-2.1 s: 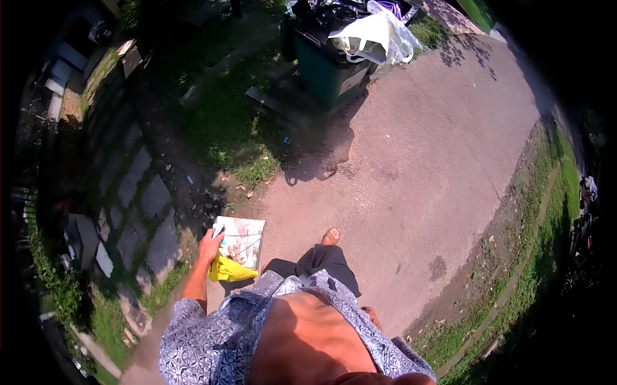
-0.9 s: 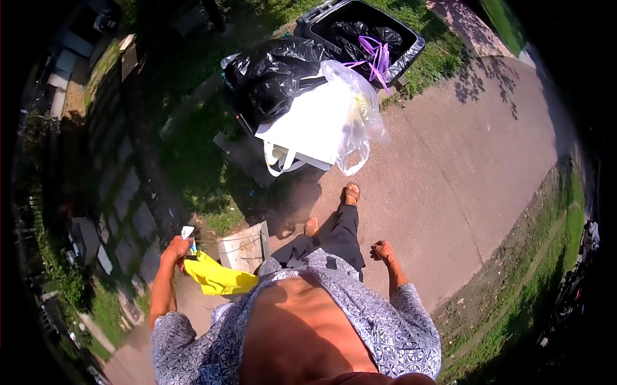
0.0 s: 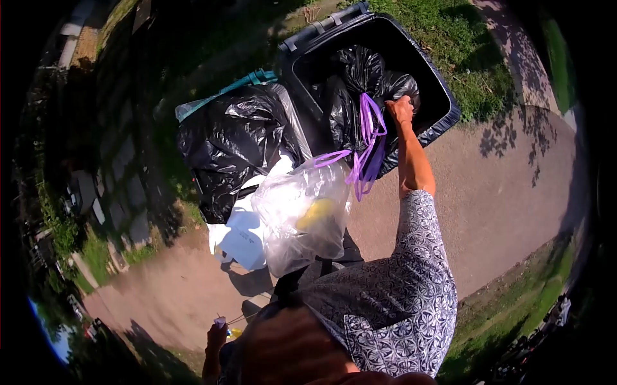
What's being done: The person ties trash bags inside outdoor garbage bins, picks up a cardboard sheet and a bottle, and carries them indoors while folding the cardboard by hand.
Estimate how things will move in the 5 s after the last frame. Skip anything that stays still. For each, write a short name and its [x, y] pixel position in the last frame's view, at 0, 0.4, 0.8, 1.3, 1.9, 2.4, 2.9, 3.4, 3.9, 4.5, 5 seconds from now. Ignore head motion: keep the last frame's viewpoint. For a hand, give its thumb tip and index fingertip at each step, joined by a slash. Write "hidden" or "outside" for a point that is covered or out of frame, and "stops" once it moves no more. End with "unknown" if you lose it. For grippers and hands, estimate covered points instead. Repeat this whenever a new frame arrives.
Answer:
patterned paper gift bag: hidden hidden hidden [290, 285] [323, 282] [319, 283] [315, 284] [317, 273] stops
yellow plastic bag: [234, 333] [249, 332] [266, 331] [289, 328] hidden hidden hidden [311, 321] [322, 324] [326, 319] [329, 321]
black trash bag with purple drawstring: [400, 91] [402, 95] [388, 88] [389, 70] [374, 69] [358, 72] [361, 75] [366, 77] [383, 82] [394, 106] [403, 98]
left hand: [226, 328]/[224, 325] [249, 306]/[248, 309] [263, 299]/[259, 305] [276, 317]/[271, 315] [299, 324]/[294, 333] [305, 324]/[300, 335] [304, 322]/[299, 332] [299, 321]/[297, 328] [308, 325]/[307, 333] [311, 321]/[312, 325] [309, 325]/[309, 328]
right hand: [387, 101]/[404, 101] [391, 118]/[399, 105] [422, 96]/[416, 96] [411, 70]/[413, 67] [386, 70]/[399, 60] [370, 50]/[378, 45] [375, 49]/[377, 46] [380, 62]/[362, 46] [406, 52]/[402, 41] [398, 95]/[399, 86] [360, 123]/[369, 115]

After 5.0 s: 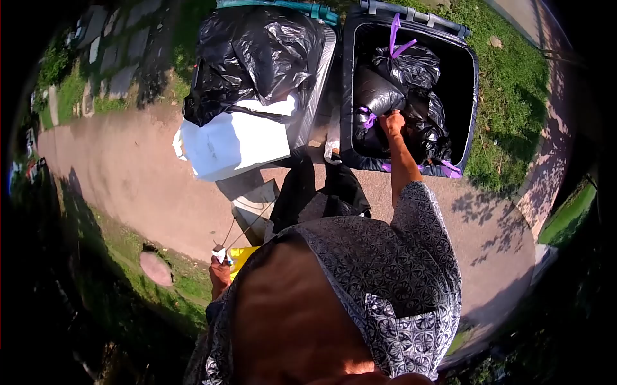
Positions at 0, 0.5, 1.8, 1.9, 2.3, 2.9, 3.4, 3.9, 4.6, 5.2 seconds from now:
patterned paper gift bag: [255, 214] [258, 215] [260, 203] [261, 204] [265, 207] [270, 193] [266, 182] [273, 174] [284, 174] [284, 174]
yellow plastic bag: [242, 259] [241, 257] [248, 246] [249, 248] [264, 248] [279, 223] [256, 208] [256, 205] [272, 200] [272, 200]
black trash bag with purple drawstring: [376, 104] [378, 110] [381, 119] [380, 125] [376, 115] [376, 130] [373, 130] [372, 131] [371, 121] [382, 115]
left hand: [223, 254]/[222, 256] [228, 254]/[226, 254] [232, 241]/[229, 239] [234, 241]/[231, 240] [244, 242]/[240, 242] [265, 217]/[260, 218] [274, 200]/[274, 201] [271, 184]/[263, 179] [334, 198]/[334, 188] [388, 122]/[381, 122]
right hand: [378, 113]/[391, 112] [394, 114]/[389, 110] [396, 121]/[392, 125] [394, 127]/[391, 130] [389, 135]/[389, 133] [389, 138]/[391, 135] [387, 137]/[393, 133] [386, 140]/[390, 135] [389, 136]/[387, 128] [393, 142]/[385, 140]

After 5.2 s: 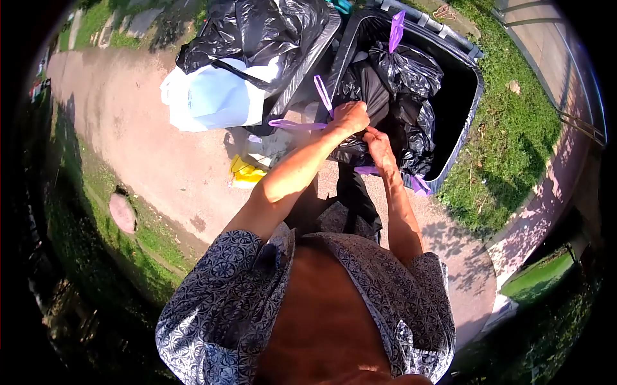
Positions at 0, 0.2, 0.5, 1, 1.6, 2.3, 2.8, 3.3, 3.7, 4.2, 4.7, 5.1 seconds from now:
black trash bag with purple drawstring: [362, 106] [365, 105] [369, 105] [377, 109] [361, 119] [356, 114] [365, 110] [360, 114] [364, 118] [364, 122] stops
slim white plastic bottle: hidden hidden hidden hidden [351, 122] [351, 128] [351, 132] [353, 115] [388, 118] [372, 129] [398, 127] [371, 139]
left hand: [367, 115]/[361, 114] [367, 110]/[363, 111] [367, 91]/[362, 95] [372, 70]/[368, 72] [325, 125]/[330, 99] [333, 119]/[347, 83] [332, 102]/[331, 83] [349, 107]/[343, 91] [353, 115]/[347, 93] [357, 105]/[352, 88] [360, 114]/[359, 97] [358, 111]/[356, 95]
right hand: [366, 136]/[359, 133] [366, 132]/[364, 136] [356, 147]/[359, 144] [357, 189]/[361, 188] [371, 156]/[374, 144] [356, 119]/[353, 109] [350, 141]/[358, 129] [353, 129]/[369, 115] [395, 130]/[404, 131] [381, 141]/[384, 145] [402, 140]/[414, 142] [383, 158]/[393, 157]

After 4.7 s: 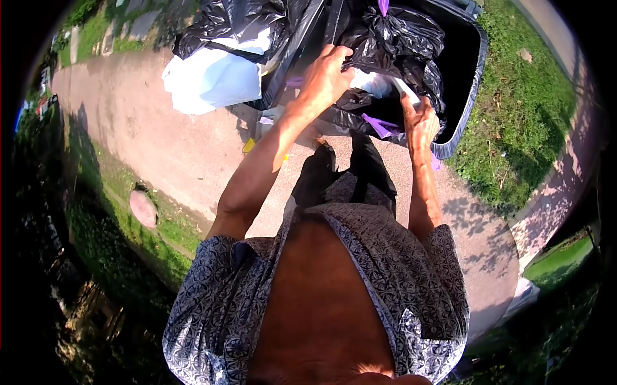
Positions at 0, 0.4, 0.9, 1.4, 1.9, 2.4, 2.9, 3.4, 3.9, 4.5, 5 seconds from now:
black trash bag with purple drawstring: [362, 75] [361, 75] [361, 77] [353, 77] [356, 76] [356, 83] [351, 81] [347, 73] [357, 62] [363, 39] [363, 39]
black trash bag with purple drawstring: [411, 35] [411, 35] [411, 35] [411, 35] [411, 35] [411, 35] [411, 35] [408, 30] [437, 34] [393, 88] [391, 84]
slim white plastic bottle: [406, 91] [381, 107] [363, 122] [378, 125] [270, 126] [251, 125] [277, 133] stops
left hand: [352, 68]/[348, 52] [350, 65]/[346, 50] [342, 65]/[338, 50] [329, 72]/[322, 58] [339, 138]/[336, 127] [336, 137]/[336, 132] [322, 135]/[325, 130] [319, 131]/[320, 128] [332, 94]/[328, 81] [375, 90]/[364, 64] [364, 83]/[355, 81]
right hand: [404, 97]/[419, 100] [386, 116]/[398, 116] [364, 137]/[376, 127] [383, 138]/[394, 133] [292, 141]/[304, 125] [253, 129]/[250, 114] [422, 59]/[432, 57] [382, 27]/[390, 21] [465, 48]/[459, 36] [323, 150]/[325, 142] [363, 132]/[364, 106]

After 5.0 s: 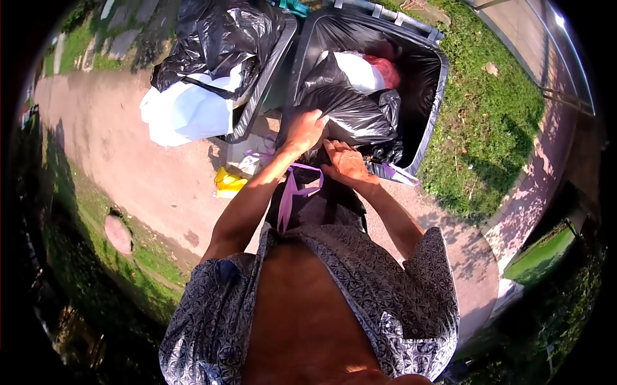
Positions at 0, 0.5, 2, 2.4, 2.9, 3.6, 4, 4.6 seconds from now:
black trash bag with purple drawstring: [353, 117] [352, 121] [362, 132] [355, 132] [347, 134] [309, 126] stops
large black plastic bag: [222, 43] [222, 43] [222, 43] [222, 43] [222, 43] [222, 43] [185, 44] [181, 37]
left hand: [327, 119]/[319, 117] [325, 115]/[320, 112] [340, 119]/[342, 89] [333, 164]/[330, 134] [312, 179]/[305, 177] [268, 181]/[268, 165] [202, 146]/[199, 133] [176, 77]/[176, 72]
right hand: [326, 165]/[327, 141] [323, 157]/[324, 160] [376, 177]/[374, 170] [361, 185]/[354, 168] [355, 180]/[354, 172] [311, 69]/[311, 44] [217, 31]/[226, 25] [220, 11]/[228, 10]

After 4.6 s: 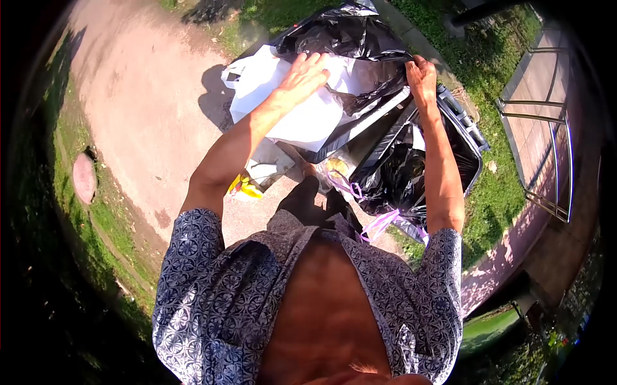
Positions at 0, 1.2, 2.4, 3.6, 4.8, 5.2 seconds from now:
large black plastic bag: [352, 46] [377, 91] [415, 113] [424, 157] [407, 147] [407, 147]
cardboard sheet: [357, 75] [388, 36] [228, 25] [202, 98] [182, 188] [192, 167]
white shopping bag with handles: [287, 108] [287, 108] [287, 108] [287, 108] [300, 97] [440, 117]
left hand: [324, 77]/[323, 72] [336, 0]/outside [164, 40]/[167, 40] [157, 134]/[160, 130] [163, 217]/[165, 215] [169, 192]/[174, 192]
right hand: [407, 63]/[406, 64] [428, 86]/[426, 84] [505, 189]/[502, 180] [413, 158]/[426, 152] [323, 106]/[319, 99] [444, 140]/[450, 139]

